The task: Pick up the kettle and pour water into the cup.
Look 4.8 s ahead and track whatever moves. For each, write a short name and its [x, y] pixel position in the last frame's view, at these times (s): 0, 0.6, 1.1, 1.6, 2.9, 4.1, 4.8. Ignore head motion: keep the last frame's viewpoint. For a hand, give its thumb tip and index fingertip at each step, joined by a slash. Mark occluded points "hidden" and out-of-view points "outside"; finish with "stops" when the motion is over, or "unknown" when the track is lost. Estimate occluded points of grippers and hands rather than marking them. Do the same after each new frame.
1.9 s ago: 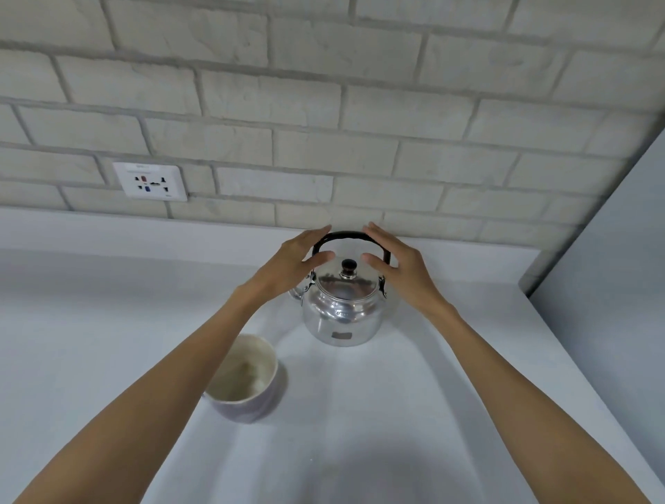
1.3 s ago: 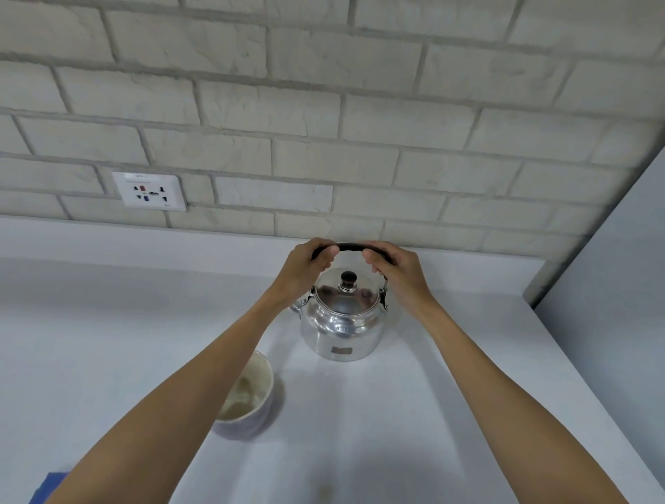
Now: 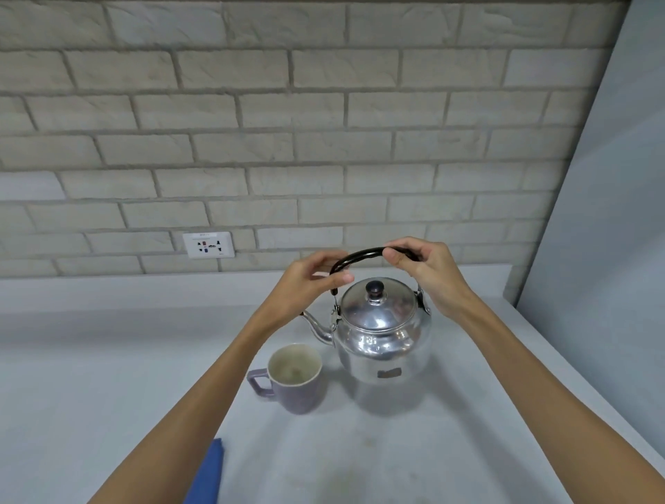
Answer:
silver kettle with black handle: [379, 333] [382, 353] [392, 345] [401, 336] [408, 329] [407, 318] [400, 337]
left hand: [352, 275]/[350, 255] [306, 395]/[292, 339] stops
right hand: [383, 252]/[380, 250] [366, 280]/[363, 277] [363, 277]/[360, 275] [367, 271]/[365, 267] [363, 267]/[360, 264] [355, 261]/[351, 256] [365, 273]/[360, 268]

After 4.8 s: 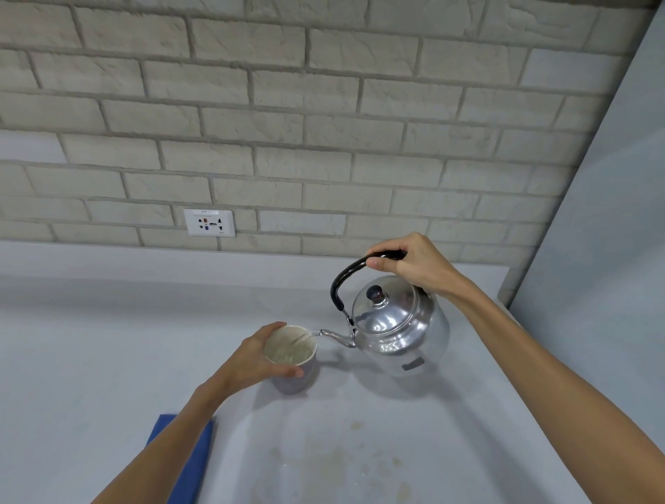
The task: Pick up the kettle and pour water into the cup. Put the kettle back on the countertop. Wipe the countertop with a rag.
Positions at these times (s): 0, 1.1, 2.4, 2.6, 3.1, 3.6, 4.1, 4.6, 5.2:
silver kettle with black handle: [397, 327] [375, 325] [355, 301] [355, 303] stops
folded blue rag: [191, 466] [191, 466] [191, 466] [191, 466] [191, 466] [191, 466] [191, 466] [170, 496] [256, 483]
left hand: [302, 374]/[289, 324] [361, 263]/[365, 254] [342, 260]/[349, 255] [342, 260]/[348, 253] [343, 253]/[348, 243] [306, 282]/[317, 276] [202, 418]/[219, 406] outside [247, 502]/[238, 488]
right hand: [368, 262]/[363, 257] [398, 260]/[394, 255] [368, 256]/[365, 251] [367, 255]/[365, 250] [379, 249]/[378, 243] [353, 290]/[347, 287] [246, 411]/[242, 411] [187, 435]/[204, 424] [257, 413]/[257, 410]

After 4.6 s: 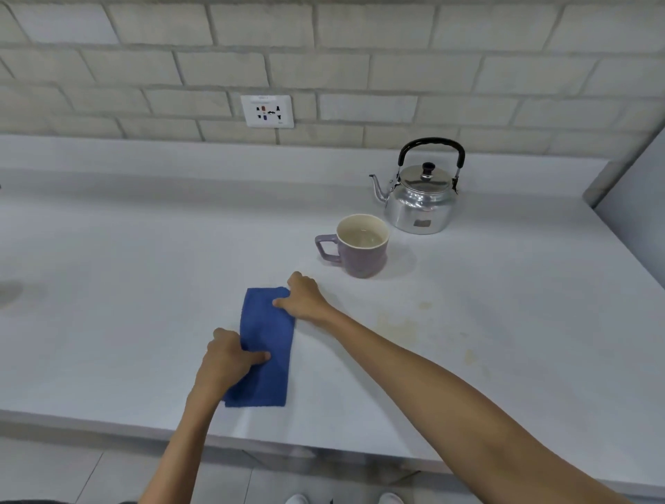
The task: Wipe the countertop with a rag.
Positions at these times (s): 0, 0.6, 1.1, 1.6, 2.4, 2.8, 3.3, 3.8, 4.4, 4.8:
folded blue rag: [263, 347] [331, 344] [327, 355] [359, 385] [365, 383] [429, 354] [412, 380] [455, 344] [403, 399] [345, 342]
left hand: [267, 355]/[241, 352] [339, 348]/[326, 340] [304, 326]/[298, 312] [311, 319]/[310, 299] [321, 327]/[310, 295] [326, 329]/[310, 295] [336, 335]/[328, 310] [332, 337]/[325, 316] [329, 337]/[324, 317] [300, 336]/[306, 317]
right hand: [277, 301]/[289, 294] [336, 286]/[336, 284] [312, 308]/[319, 284] [345, 342]/[344, 312] [351, 344]/[349, 314] [415, 314]/[413, 287] [400, 338]/[395, 309] [440, 303]/[438, 279] [384, 356]/[375, 324] [329, 300]/[335, 279]

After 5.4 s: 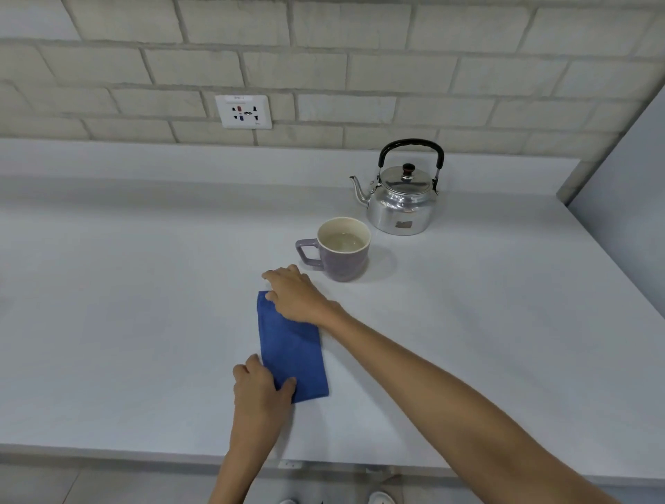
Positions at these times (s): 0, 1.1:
folded blue rag: [292, 347] [248, 337]
left hand: [293, 380]/[275, 370] [256, 340]/[211, 326]
right hand: [277, 290]/[271, 283] [237, 302]/[229, 276]

